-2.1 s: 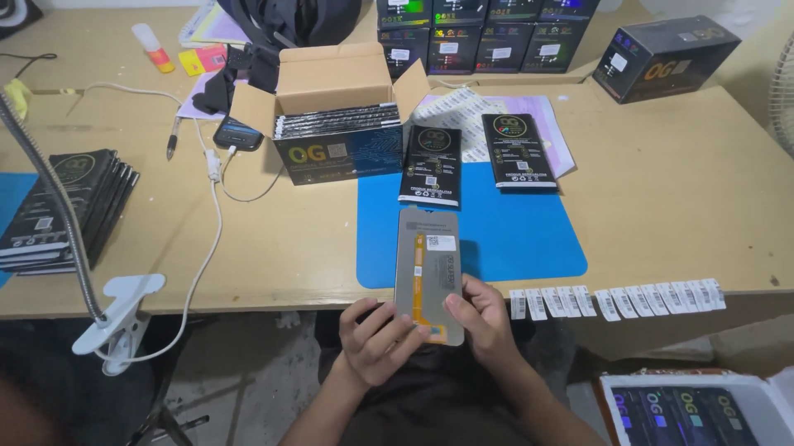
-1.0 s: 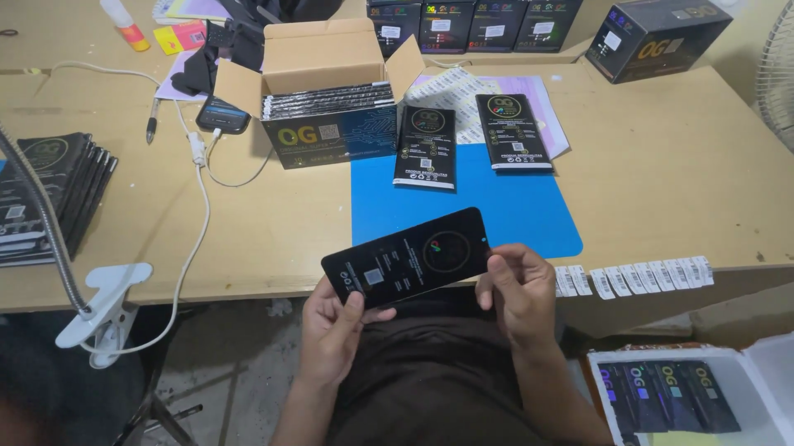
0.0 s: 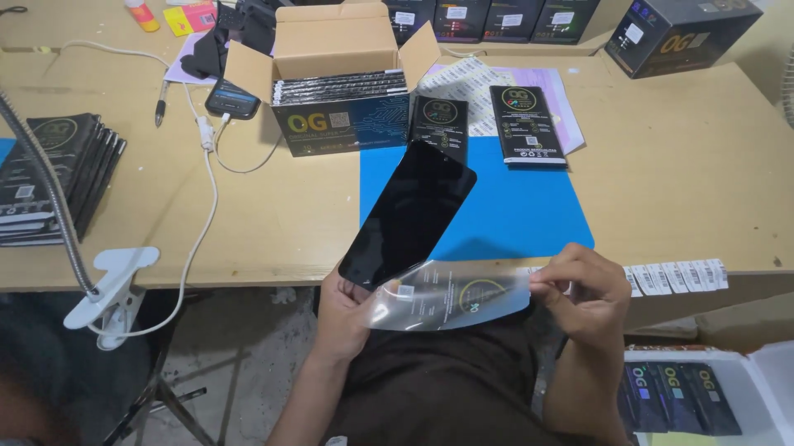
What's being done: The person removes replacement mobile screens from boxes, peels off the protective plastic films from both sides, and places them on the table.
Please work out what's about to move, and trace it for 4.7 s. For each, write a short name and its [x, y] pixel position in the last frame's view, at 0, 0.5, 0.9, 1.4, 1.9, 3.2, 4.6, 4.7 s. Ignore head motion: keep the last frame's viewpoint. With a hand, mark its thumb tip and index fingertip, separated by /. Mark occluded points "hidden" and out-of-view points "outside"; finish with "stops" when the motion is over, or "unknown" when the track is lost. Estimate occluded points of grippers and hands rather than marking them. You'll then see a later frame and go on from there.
phone screen with orange flex cable: [408, 216] [409, 225] [402, 220] [463, 291] [465, 291] [447, 233] [501, 309] [507, 324]
clear printed protective film: [449, 297] [427, 320] [435, 315] [476, 300] [470, 295] [447, 233] [501, 310] hidden
left hand: [393, 290]/[382, 263] [395, 299]/[393, 278] [391, 294]/[386, 262] [430, 325]/[447, 270] [410, 289]/[395, 315] [385, 260]/[414, 233] [442, 282]/[475, 296] [466, 312]/[486, 309]
right hand: [525, 289]/[533, 280] [500, 324]/[502, 318] [517, 308]/[516, 303] [551, 298]/[549, 297] [552, 252]/[541, 263] [460, 323]/[449, 306] [576, 302]/[580, 292] [579, 301]/[577, 293]

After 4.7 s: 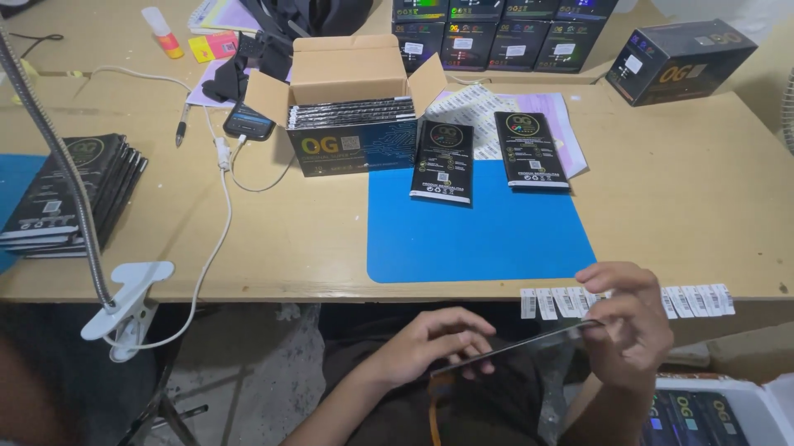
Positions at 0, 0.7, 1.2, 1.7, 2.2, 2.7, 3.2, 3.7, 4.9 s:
phone screen with orange flex cable: [515, 348] [415, 272] [420, 272] [419, 281] [420, 280] [425, 281] [431, 284] [438, 282] [457, 293]
white barcode sticker: [528, 304] [528, 304] [535, 299] [529, 298] [533, 295] [520, 325] [504, 364] [453, 294] [460, 292]
left hand: [473, 335]/[494, 333] [402, 285]/[414, 263] [404, 274]/[422, 273] [404, 280]/[421, 278] [407, 287]/[418, 273] [409, 288]/[421, 269] [414, 290]/[427, 276] [421, 288]/[430, 289] [431, 309]/[439, 304]
right hand: [586, 327]/[584, 319] [512, 343]/[515, 297] [527, 315]/[531, 302] [534, 306]/[538, 308] [544, 294]/[540, 293] [533, 345]/[553, 352] [504, 387]/[507, 372] [457, 295]/[462, 279] [465, 291]/[489, 295]

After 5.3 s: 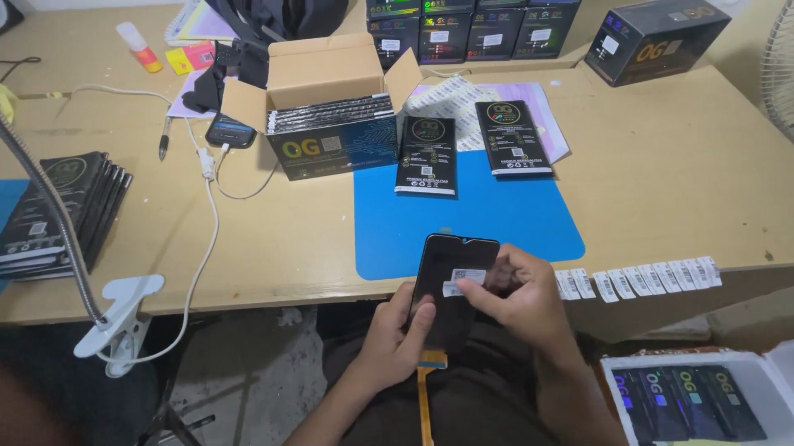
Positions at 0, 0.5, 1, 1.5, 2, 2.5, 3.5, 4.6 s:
phone screen with orange flex cable: [452, 292] [456, 294] [501, 257] [461, 224] [435, 234] [436, 239] [501, 203] [473, 266]
white barcode sticker: [457, 289] [461, 295] [510, 256] [474, 217] [442, 215] [446, 226] [516, 195] [487, 262]
left hand: [432, 307]/[443, 296] [432, 311]/[440, 307] [452, 303]/[461, 284] [435, 300]/[435, 293] [415, 308]/[441, 300] [437, 320]/[436, 311] [464, 381]/[465, 358] [454, 330]/[448, 286]
right hand: [460, 284]/[488, 287] [474, 298]/[474, 288] [523, 256]/[527, 259] [451, 288]/[460, 309] [446, 280]/[450, 297] [431, 299]/[449, 324] [487, 260]/[484, 273] [493, 300]/[532, 213]

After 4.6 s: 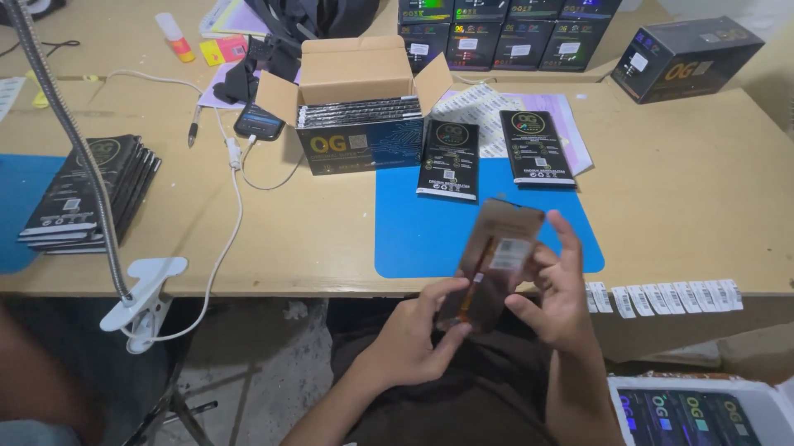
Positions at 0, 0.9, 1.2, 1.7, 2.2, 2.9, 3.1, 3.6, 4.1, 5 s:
phone screen with orange flex cable: [491, 264] [562, 271] [565, 274] [618, 269] [648, 281] [543, 247] hidden hidden hidden hidden
white barcode sticker: [506, 261] [589, 268] [592, 271] hidden hidden hidden hidden hidden hidden hidden
black OG screen sleeve: [449, 160] [443, 189] [434, 220] [431, 241] [486, 290] [476, 282] [476, 285] [385, 61] [392, 102] hidden
left hand: [468, 327]/[465, 282] [475, 221]/[457, 199] [477, 248]/[447, 220] [458, 272]/[420, 199] [503, 325]/[504, 264] [495, 303]/[485, 250] [465, 283]/[463, 234] [374, 81]/[402, 46] [384, 90]/[381, 98] [526, 185]/[558, 152]
right hand: [509, 299]/[555, 215] [575, 258]/[636, 228] [578, 261]/[637, 232] [638, 257]/[709, 240] [672, 273]/[764, 279] [521, 296]/[551, 267] [523, 287]/[550, 273] [489, 275]/[492, 260] [481, 286]/[477, 288] [466, 306]/[466, 308]

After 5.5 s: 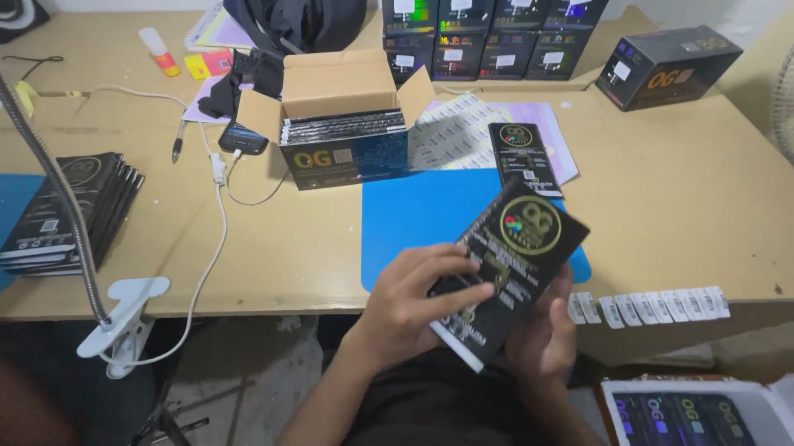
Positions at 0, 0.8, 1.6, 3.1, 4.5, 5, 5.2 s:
black OG screen sleeve: [506, 273] [445, 299] [414, 298] [417, 231] [425, 166] stops
phone screen with orange flex cable: hidden hidden [542, 272] [468, 398] [479, 386] [424, 266] [424, 236]
left hand: [476, 317]/[493, 289] [464, 346]/[429, 259] [418, 329]/[416, 291] [391, 236]/[397, 223] [435, 331]/[474, 305] [403, 303]/[405, 289] [413, 278]/[410, 253]
right hand: [563, 304]/[556, 251] [509, 323]/[515, 281] [611, 274]/[598, 304] [533, 345]/[511, 359] [527, 327]/[502, 331] [444, 316]/[440, 298] [437, 293]/[434, 290]

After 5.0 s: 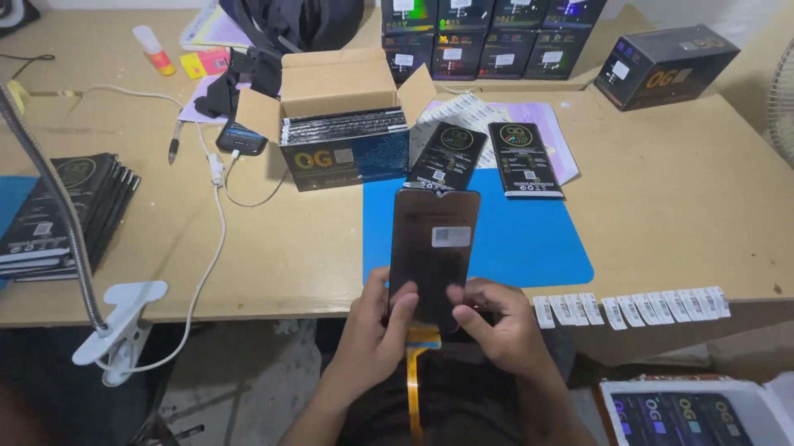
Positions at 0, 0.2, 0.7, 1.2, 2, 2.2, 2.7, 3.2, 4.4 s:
phone screen with orange flex cable: [433, 260] [432, 230] [443, 220] [448, 224] [437, 229] [442, 224] [469, 200] [461, 204] [444, 231]
left hand: [414, 296]/[414, 282] [423, 271]/[419, 247] [454, 292]/[438, 294] [441, 296]/[447, 319] [444, 303]/[433, 315] [447, 301]/[438, 298] [421, 344]/[420, 310] [436, 383]/[446, 373] [445, 287]/[459, 293]
right hand: [455, 309]/[448, 292] [446, 287]/[442, 284] [447, 267]/[445, 281] [459, 263]/[452, 280] [447, 277]/[449, 295] [449, 282]/[454, 293] [468, 258]/[467, 275] [466, 262]/[464, 274] [471, 268]/[468, 301]

